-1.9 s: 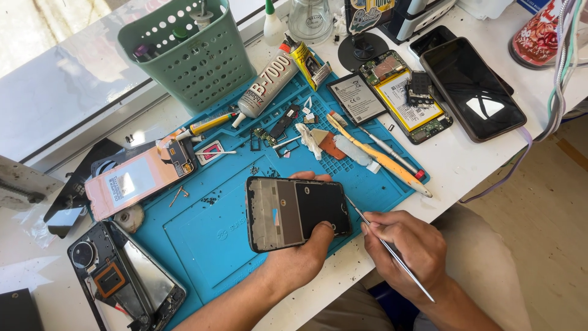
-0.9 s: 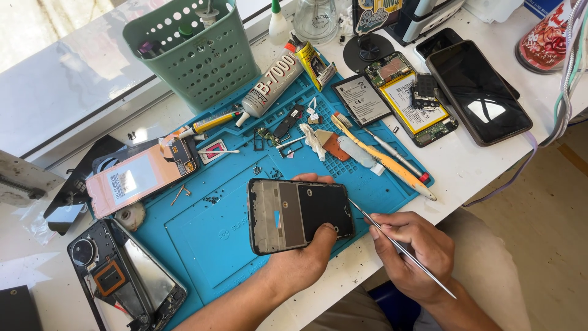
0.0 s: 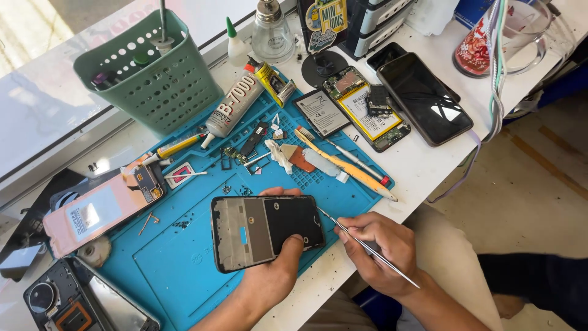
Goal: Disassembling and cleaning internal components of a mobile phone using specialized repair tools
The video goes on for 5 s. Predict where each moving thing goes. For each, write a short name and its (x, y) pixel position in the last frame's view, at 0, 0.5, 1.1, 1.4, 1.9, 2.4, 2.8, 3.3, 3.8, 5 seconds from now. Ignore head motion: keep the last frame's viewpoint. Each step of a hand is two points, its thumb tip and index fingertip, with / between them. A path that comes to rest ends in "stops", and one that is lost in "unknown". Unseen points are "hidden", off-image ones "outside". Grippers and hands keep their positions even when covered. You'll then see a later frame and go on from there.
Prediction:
phone midframe chassis: (267, 231) (268, 230) (262, 231) (257, 236) (259, 240) (263, 242) (276, 274) (296, 293) (275, 252) (354, 308)
metal tweezers: (368, 247) (361, 243) (416, 245) (373, 190) (343, 193) (342, 201) stops
pink-backed phone display panel: (103, 210) (103, 210) (103, 210) (103, 210) (103, 210) (103, 210) (103, 210) (103, 210) (103, 210) (379, 150)
left hand: (299, 232)/(284, 195) (299, 234)/(283, 196) (290, 234)/(274, 195) (286, 237)/(271, 196) (289, 243)/(279, 197) (291, 245)/(283, 198) (303, 264)/(291, 223) (314, 278)/(309, 228) (292, 267)/(295, 220) (341, 325)/(356, 304)
right hand: (342, 236)/(354, 239) (335, 233)/(346, 233) (379, 233)/(392, 221) (367, 224)/(361, 207) (342, 209)/(344, 189) (332, 212)/(329, 204) (333, 214)/(335, 218) (333, 217)/(339, 227) (345, 181)/(357, 193) (436, 192)/(413, 194)

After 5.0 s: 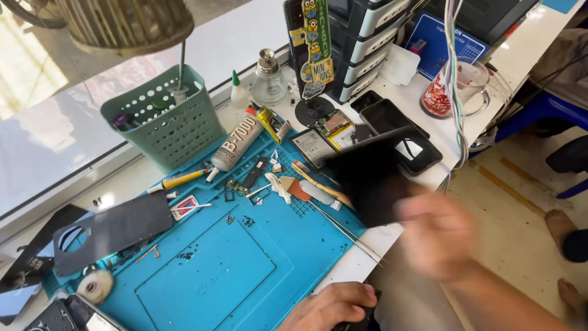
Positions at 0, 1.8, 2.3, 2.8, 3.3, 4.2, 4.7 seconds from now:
phone midframe chassis: (360, 317) (349, 305) (350, 302) (295, 286) (293, 291) (301, 297) (301, 295)
left hand: outside/(362, 314) (334, 310)/(345, 295) (330, 310)/(338, 289) (321, 292)/(313, 251) (318, 302)/(314, 254) (329, 311)/(328, 262) (322, 309)/(328, 262)
right hand: (419, 213)/(400, 216) outside (443, 268)/(427, 263) (432, 283)/(430, 261) (362, 269)/(351, 265) (364, 271)/(366, 275) (364, 269)/(374, 286)

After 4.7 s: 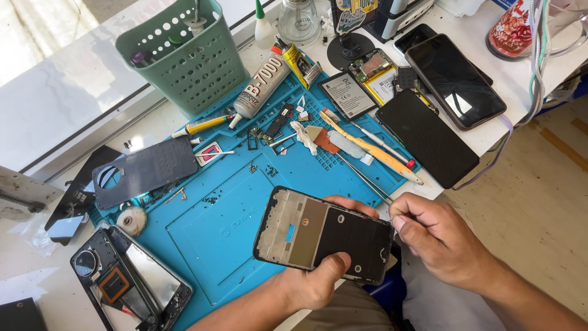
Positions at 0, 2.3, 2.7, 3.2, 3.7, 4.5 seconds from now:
phone midframe chassis: (323, 236) (318, 226) (316, 221) (320, 217) (322, 225) (299, 199)
metal tweezers: (367, 180) (367, 180) (367, 180) (367, 180) (367, 180) (421, 187)
left hand: (346, 251)/(355, 206) (346, 234)/(344, 197) (344, 231)/(343, 194) (334, 230)/(348, 189) (316, 214)/(334, 171) (304, 202)/(295, 153)
right hand: (395, 219)/(404, 236) outside (499, 179)/(490, 176) (447, 233)/(438, 225) (373, 248)/(372, 256) (403, 213)/(405, 207)

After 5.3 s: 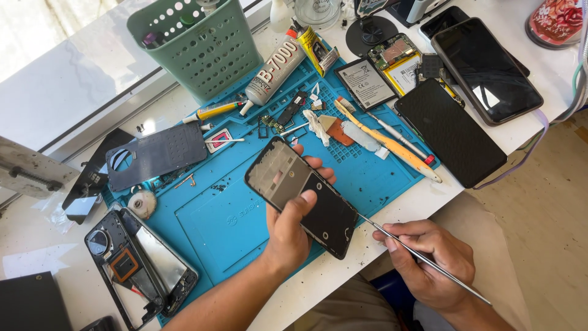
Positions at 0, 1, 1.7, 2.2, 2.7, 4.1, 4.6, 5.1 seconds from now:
metal tweezers: (423, 258) (411, 271) (410, 263) (409, 248) (416, 248) (410, 246) (421, 240) (422, 241)
left hand: (309, 196)/(300, 150) (312, 196)/(301, 154) (304, 185)/(299, 150) stops
right hand: (389, 244)/(401, 254) (381, 249)/(395, 258) (378, 246)/(395, 253) (379, 238)/(393, 242) (391, 240)/(400, 240) (381, 237)/(392, 238) (389, 232)/(401, 230) (391, 233)/(404, 234)

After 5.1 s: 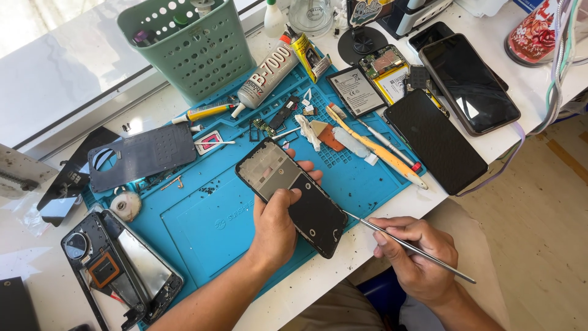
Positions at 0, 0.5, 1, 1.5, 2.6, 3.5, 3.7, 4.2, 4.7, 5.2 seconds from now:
phone midframe chassis: (291, 197) (291, 197) (295, 201) (307, 211) (306, 212) (302, 218) (301, 211) (305, 204) (306, 210) (304, 211)
metal tweezers: (410, 246) (398, 244) (454, 248) (462, 249) (428, 254) (431, 256) (463, 251) (414, 246) (403, 257) (406, 254)
left hand: (291, 191)/(291, 153) (293, 193)/(292, 153) (295, 197)/(297, 153) (302, 206)/(321, 160) (287, 191)/(321, 174) (278, 186)/(277, 156) (275, 177)/(274, 151) (280, 190)/(265, 144) (282, 194)/(266, 150) (282, 195)/(267, 152)
right hand: (380, 238)/(391, 239) (369, 233)/(382, 236) (427, 242)/(418, 226) (426, 260)/(417, 247) (383, 251)/(354, 263) (387, 252)/(358, 258) (413, 236)/(388, 236) (366, 234)/(368, 227) stops

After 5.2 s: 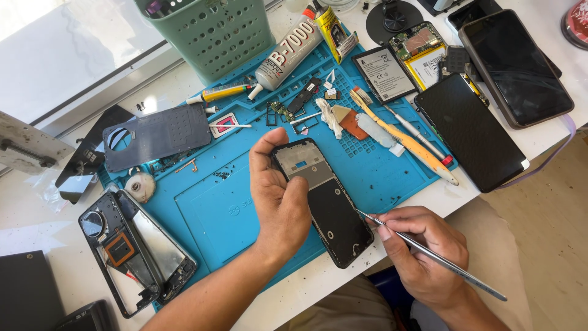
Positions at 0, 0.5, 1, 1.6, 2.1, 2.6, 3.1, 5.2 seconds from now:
phone midframe chassis: (322, 202) (323, 202) (323, 203) (323, 201) (329, 205) (331, 206) (344, 182) (344, 182)
metal tweezers: (432, 255) (433, 253) (417, 248) (384, 172) (401, 203) stops
smartphone with Minions sticker case: outside outside outside outside outside outside (482, 217) (395, 152)
left hand: (299, 183)/(284, 136) (300, 183)/(284, 137) (301, 183)/(286, 138) (290, 173)/(279, 133) (336, 177)/(294, 134) (343, 185)/(300, 134) (416, 212)/(410, 171) (346, 141)/(378, 87)
right hand: (383, 230)/(388, 225) (383, 227)/(389, 224) (370, 219)/(377, 217) (374, 191)/(387, 189) outside outside (460, 225)/(416, 213) outside/(584, 292)

